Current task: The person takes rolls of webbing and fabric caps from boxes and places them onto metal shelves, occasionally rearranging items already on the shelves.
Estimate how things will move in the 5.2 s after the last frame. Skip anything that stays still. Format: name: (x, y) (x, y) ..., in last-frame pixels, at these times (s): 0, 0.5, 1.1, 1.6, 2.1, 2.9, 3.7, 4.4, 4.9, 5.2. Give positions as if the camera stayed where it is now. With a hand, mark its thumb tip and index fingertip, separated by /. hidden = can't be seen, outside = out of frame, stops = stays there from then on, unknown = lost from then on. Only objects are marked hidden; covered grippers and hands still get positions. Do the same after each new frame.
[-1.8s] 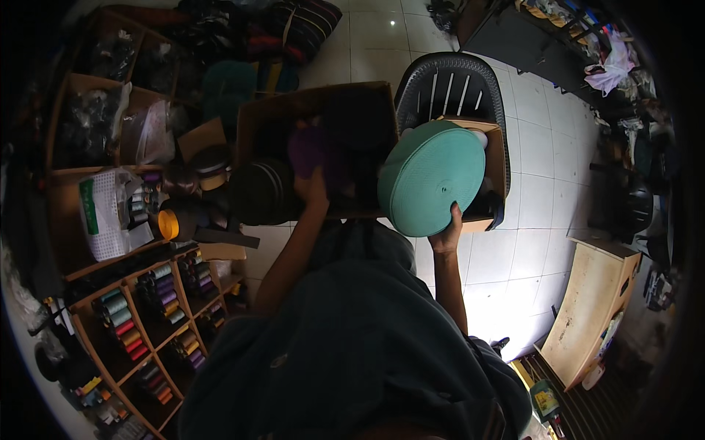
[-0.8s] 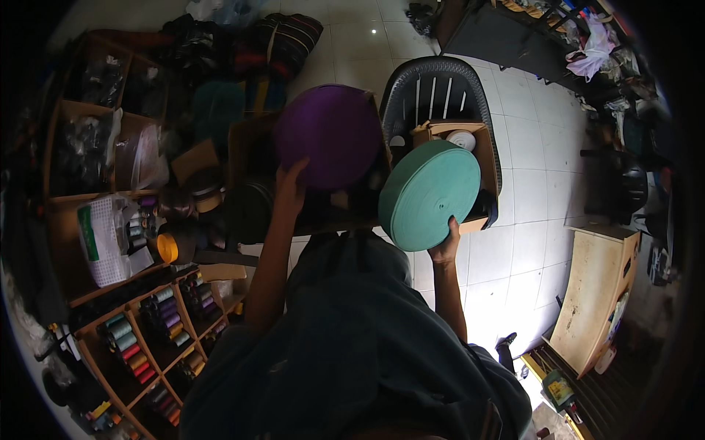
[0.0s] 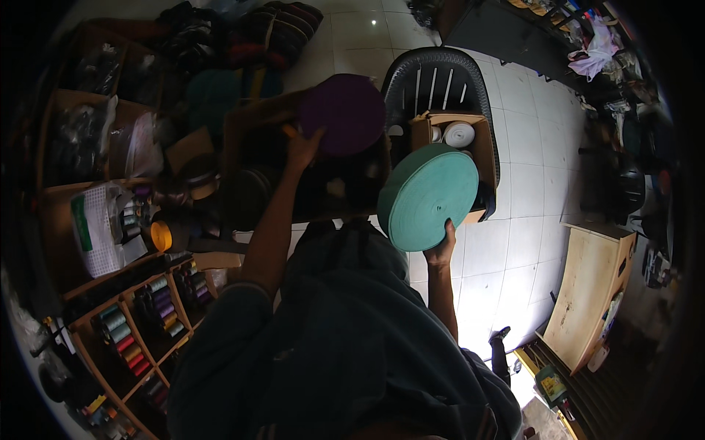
teal webbing roll: (428, 198) (402, 188) (421, 252) (500, 315) (542, 303) (612, 209) (627, 138) (636, 73) hidden hidden
left hand: (325, 128)/(311, 132) (314, 154)/(335, 152) (383, 241)/(398, 212) (491, 289)/(503, 272) (536, 284)/(544, 267) (612, 189)/(606, 177) (624, 124)/(618, 113) unknown
right hand: (448, 222)/(436, 204) (428, 218)/(420, 198) (451, 281)/(448, 257) (524, 341)/(519, 322) (559, 325)/(552, 311) (624, 228)/(613, 218) (638, 149)/(627, 143) unknown

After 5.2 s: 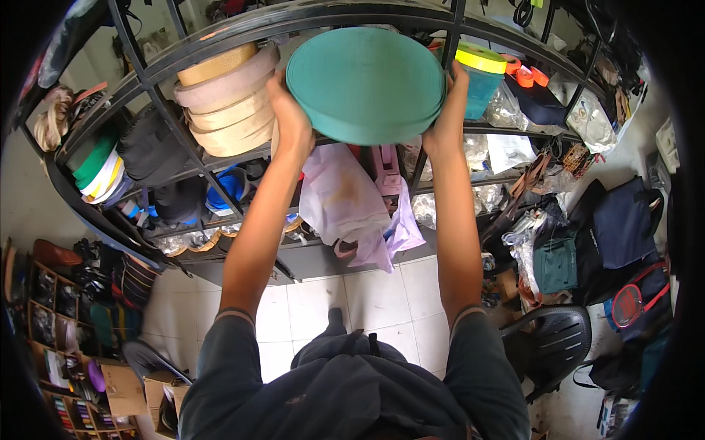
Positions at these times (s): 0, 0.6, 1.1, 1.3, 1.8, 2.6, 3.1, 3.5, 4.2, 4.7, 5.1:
teal webbing roll: (366, 85) (353, 56) (352, 52) (352, 52) (356, 54) (436, 112) (437, 84) (428, 81) (421, 81) (428, 82) (431, 84)
left hand: (276, 71)/(304, 62) (286, 41)/(307, 33) (285, 32)/(300, 38) (284, 32)/(301, 37) (288, 40)/(298, 39) (305, 83)/(297, 62) (316, 49)/(303, 51) (309, 39)/(303, 41) (340, 25)/(336, 14) (338, 25)/(336, 18) (336, 30)/(341, 32)
right hand: (460, 62)/(421, 57) (419, 40)/(403, 34) (402, 33)/(391, 32) (400, 31)/(390, 32) (407, 33)/(399, 33) (463, 136)/(447, 125) (450, 111)/(441, 91) (434, 99)/(432, 79) (424, 91)/(427, 77) (436, 100)/(432, 85) (433, 98)/(437, 86)

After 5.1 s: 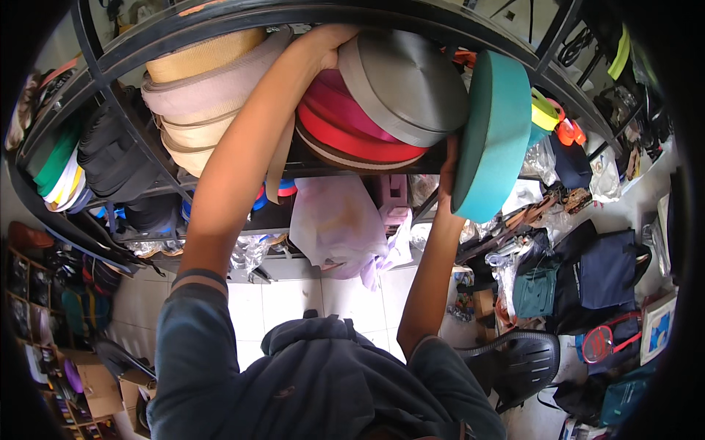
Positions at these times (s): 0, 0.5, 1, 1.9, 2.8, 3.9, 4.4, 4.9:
teal webbing roll: (491, 136) (502, 158) (468, 141) (392, 63) (374, 66) (391, 92) stops
pair of silver-grey webbing rolls: (403, 87) (404, 101) (295, 186) (268, 237) (302, 241) (376, 180) (344, 251) (351, 311)
left hand: (379, 26)/(381, 29) (361, 45)/(371, 48) (213, 167)/(234, 153) (191, 228)/(211, 217) (230, 227)/(249, 213) (328, 159)/(325, 99) (288, 283)/(259, 187) (309, 344)/(288, 258)
right hand: (478, 142)/(483, 125) (496, 177)/(496, 150) (522, 180)/(510, 159) (452, 52)/(446, 50) (436, 60)/(433, 57) (460, 197)/(434, 172) (459, 243)/(398, 203) (418, 326)/(408, 273)

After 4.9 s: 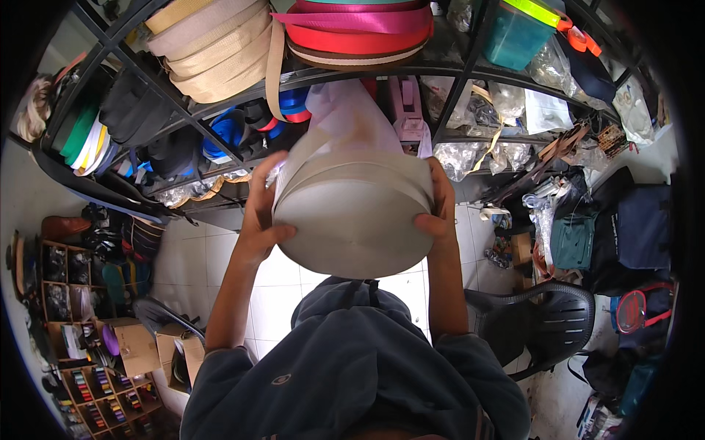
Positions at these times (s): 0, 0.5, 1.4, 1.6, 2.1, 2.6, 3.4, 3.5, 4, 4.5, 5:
pair of silver-grey webbing rolls: (352, 211) (343, 241) (351, 182) (368, 172) (395, 157) (384, 159) outside outside outside outside outside
left hand: (295, 233)/(278, 149) (312, 237)/(311, 194) (326, 191)/(301, 168) (303, 201)/(311, 178) (325, 203)/(336, 182) (327, 187)/(313, 142) outside outside outside outside outside
right hand: (417, 215)/(408, 162) (394, 203)/(398, 177) (401, 182)/(387, 165) (431, 172)/(402, 151) (455, 166)/(428, 142) (444, 168)/(424, 146) outside outside outside outside outside

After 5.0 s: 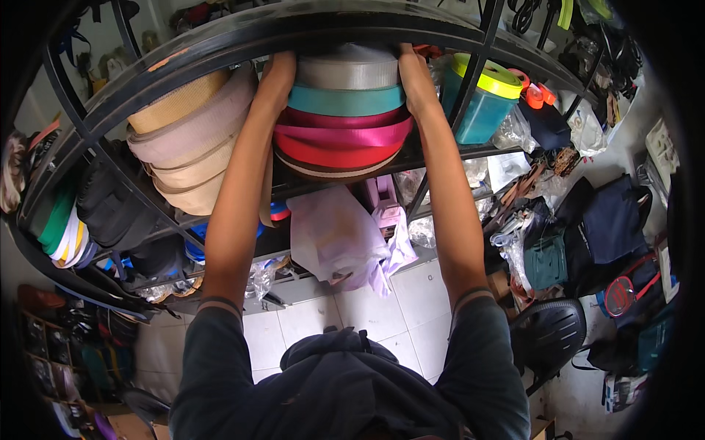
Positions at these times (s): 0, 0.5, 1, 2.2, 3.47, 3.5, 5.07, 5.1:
left hand: (276, 35)/(282, 36) (274, 51)/(276, 52) (252, 280)/(251, 272) outside unknown
right hand: (403, 38)/(394, 50) (431, 61)/(423, 58) (379, 225)/(387, 194) outside outside outside outside outside

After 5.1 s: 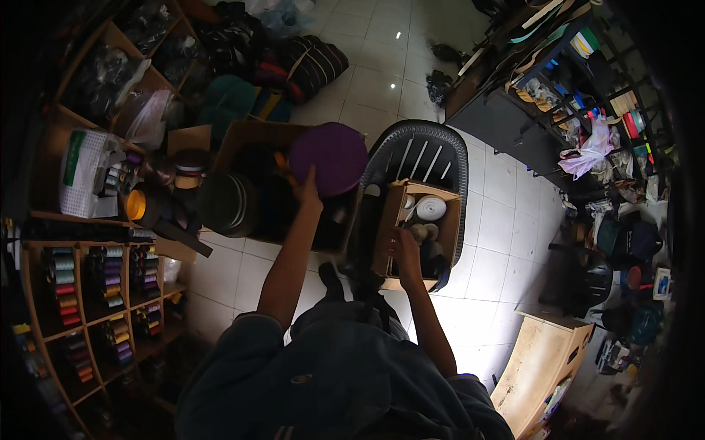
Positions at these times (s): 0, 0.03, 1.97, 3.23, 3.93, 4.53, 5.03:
purple webbing roll: (328, 158) (326, 159) (471, 280) (578, 280) (606, 245) (615, 214) (628, 180)
left hand: (316, 166)/(306, 173) (316, 165)/(304, 171) (452, 252)/(442, 227) (566, 250)/(564, 258) (594, 222)/(593, 229) (605, 193)/(604, 201) (625, 161)/(622, 159)
right hand: (407, 232)/(394, 229) (405, 230)/(392, 228) (491, 272)/(490, 261) (580, 289)/(573, 283) (606, 253)/(602, 249) (615, 223)/(611, 219) (631, 193)/(627, 188)

